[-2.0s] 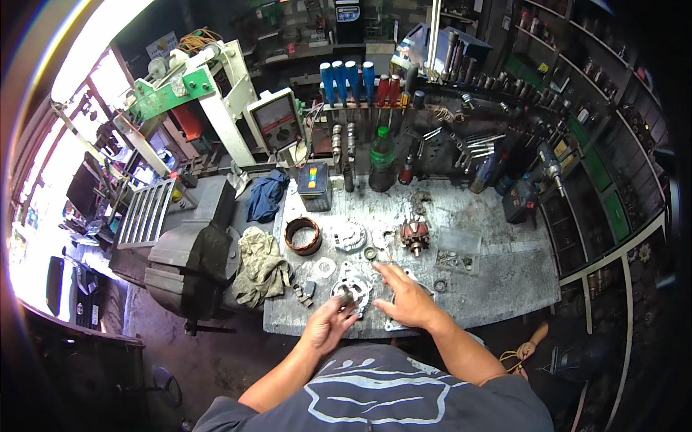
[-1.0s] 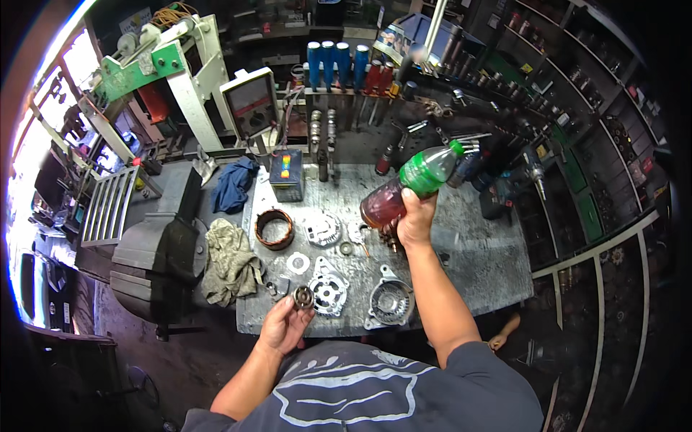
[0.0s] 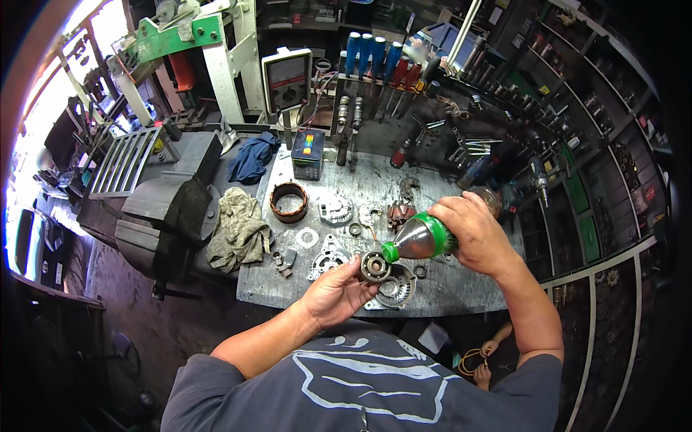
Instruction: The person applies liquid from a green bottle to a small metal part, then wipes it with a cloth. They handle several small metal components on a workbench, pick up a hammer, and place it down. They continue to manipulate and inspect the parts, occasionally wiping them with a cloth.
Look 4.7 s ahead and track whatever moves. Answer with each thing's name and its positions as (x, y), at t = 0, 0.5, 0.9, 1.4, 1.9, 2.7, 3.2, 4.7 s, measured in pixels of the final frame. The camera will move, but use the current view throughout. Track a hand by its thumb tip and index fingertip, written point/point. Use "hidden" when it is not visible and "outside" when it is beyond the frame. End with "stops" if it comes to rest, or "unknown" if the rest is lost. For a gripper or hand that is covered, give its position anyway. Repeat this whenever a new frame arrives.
green plastic bottle: (441, 228) (448, 225) (454, 228) (460, 233) (459, 240) (462, 236) (461, 237) (378, 146)
metal ball bearing: (375, 267) (378, 268) (382, 262) (386, 259) (391, 261) (397, 271) (399, 272) (269, 287)
left hand: (353, 255)/(375, 259) (355, 256)/(378, 261) (360, 258)/(380, 258) (374, 273)/(388, 260) (380, 274)/(396, 262) (385, 284)/(399, 272) (386, 283)/(401, 270) (269, 287)/(273, 286)
right hand: (451, 233)/(432, 211) (459, 226)/(438, 208) (464, 231)/(444, 213) (468, 237)/(450, 216) (466, 245)/(447, 223) (470, 239)/(451, 216) (468, 239)/(449, 217) (366, 146)/(394, 137)

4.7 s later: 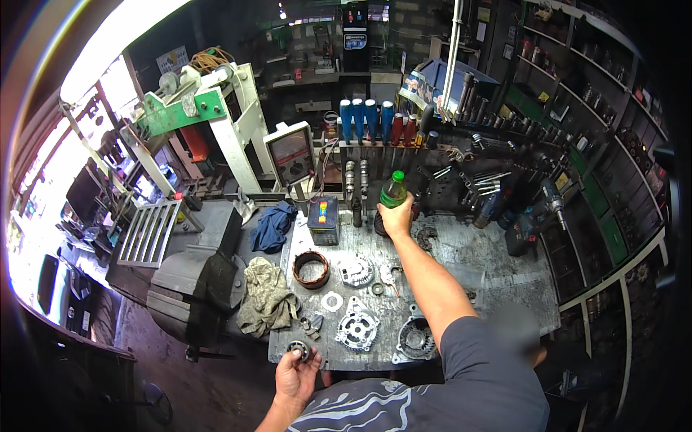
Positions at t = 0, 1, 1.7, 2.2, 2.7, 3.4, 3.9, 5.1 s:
metal ball bearing: (297, 351) (396, 294) (381, 311) (374, 303) (369, 294) (380, 303) (383, 299) (391, 302)
left hand: (298, 351)/(301, 349) (394, 295)/(400, 291) (375, 307)/(380, 303) (370, 300)/(374, 295) (367, 293)/(373, 282) (378, 298)/(381, 293) (377, 296)/(385, 285) (388, 299)/(396, 290)
right hand: (379, 205)/(405, 191) (417, 353)/(419, 293) (395, 340)/(392, 281) (392, 349)/(386, 286) (385, 352)/(385, 287) (400, 326)/(394, 260) (406, 316)/(400, 252) (406, 348)/(410, 277)

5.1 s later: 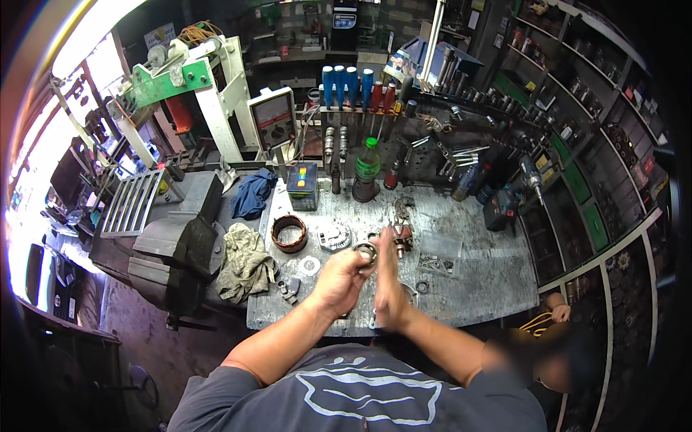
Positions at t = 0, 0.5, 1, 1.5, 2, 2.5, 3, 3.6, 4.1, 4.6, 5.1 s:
metal ball bearing: (365, 255) (391, 289) (447, 304) (431, 313) (431, 313) (431, 313) (431, 313) (431, 313) (431, 313) (431, 313) hidden
left hand: (364, 256)/(371, 248) (388, 291)/(392, 291) (383, 296)/(379, 279) (296, 324)/(296, 310) (259, 410)/(252, 408) outside outside outside (160, 418)/(159, 418) (190, 377)/(189, 367) (256, 271)/(249, 249)
right hand: (381, 302)/(385, 233) (380, 305)/(402, 262) (433, 311)/(460, 287) (426, 323)/(448, 304) (383, 367)/(379, 351) (293, 353)/(279, 334) (183, 366)/(176, 356) (160, 344)/(157, 329) (254, 396)/(266, 382) (304, 425)/(323, 419) outside

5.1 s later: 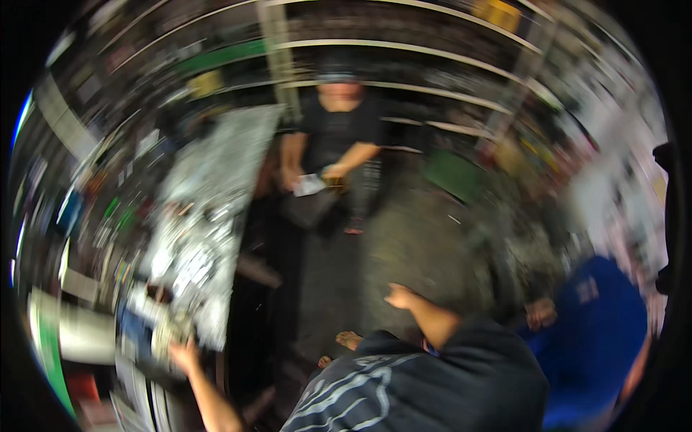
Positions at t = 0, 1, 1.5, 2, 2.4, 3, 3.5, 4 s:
dirty beige cloth: (173, 333) outside outside outside outside outside outside outside
left hand: (193, 337)/(177, 341) outside outside outside outside outside outside outside
right hand: (384, 301)/(394, 301) (433, 394)/(420, 381) outside outside outside outside outside outside

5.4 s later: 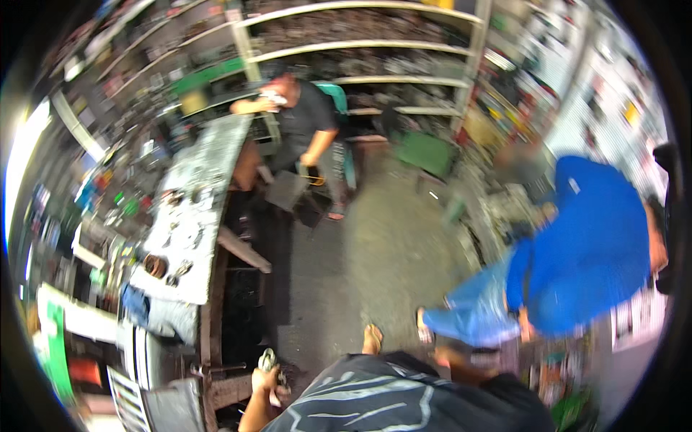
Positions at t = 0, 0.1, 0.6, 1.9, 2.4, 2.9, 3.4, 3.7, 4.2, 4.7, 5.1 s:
metal ball bearing: hidden hidden (218, 174) (218, 174) (218, 174) (218, 174) (218, 174) (218, 174) (218, 174) (221, 176) (199, 161)
dirty beige cloth: (268, 364) (276, 330) (257, 335) (174, 299) stops
black plastic oil jug: hidden hidden (177, 131) (183, 129) (197, 123) stops
blue grease tub: hidden hidden (177, 141) (177, 141) (177, 141) (177, 141) (182, 146) (181, 144) (207, 147) stops
left hand: (278, 367)/(272, 373) (285, 336)/(278, 337) (265, 339)/(260, 337) (192, 313)/(177, 335) (208, 310)/(195, 327) (218, 302)/(206, 318) (244, 291)/(232, 309) (221, 287)/(206, 297) (189, 261)/(174, 260) (197, 217)/(189, 216) (198, 173)/(205, 172)
right hand: (425, 354)/(430, 353) (429, 340)/(434, 341) (393, 296)/(401, 295) (184, 139)/(188, 122) (202, 129)/(202, 113) (196, 139)/(195, 122) (176, 147)/(176, 137) (182, 145)/(179, 132) (215, 156)/(209, 144) (226, 184)/(225, 176) (208, 169)/(199, 162)

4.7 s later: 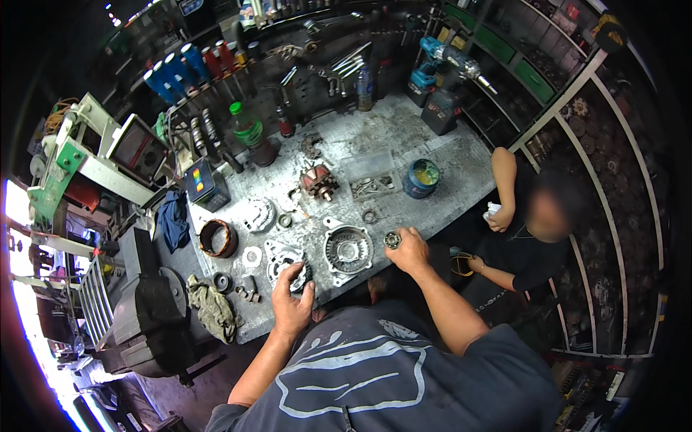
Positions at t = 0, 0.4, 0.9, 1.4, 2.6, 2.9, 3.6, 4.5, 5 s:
metal ball bearing: (393, 240) (390, 239) (363, 248) (354, 257) (341, 255) (338, 255) (329, 253) (331, 248) (300, 267)
left hand: (310, 284)/(303, 267) (370, 241)/(381, 241) (342, 254)/(358, 241) (333, 257)/(348, 246) (314, 257)/(340, 245) (311, 260)/(336, 247) (311, 264)/(326, 250) (314, 260)/(325, 244) (280, 274)/(294, 264)
right hand: (387, 247)/(397, 231) (387, 259)/(390, 223) (431, 194)/(429, 176) (428, 186)/(426, 167) (382, 267)/(354, 232) (373, 266)/(339, 239) (369, 292)/(336, 239) (361, 273)/(336, 236) (436, 192)/(427, 170)

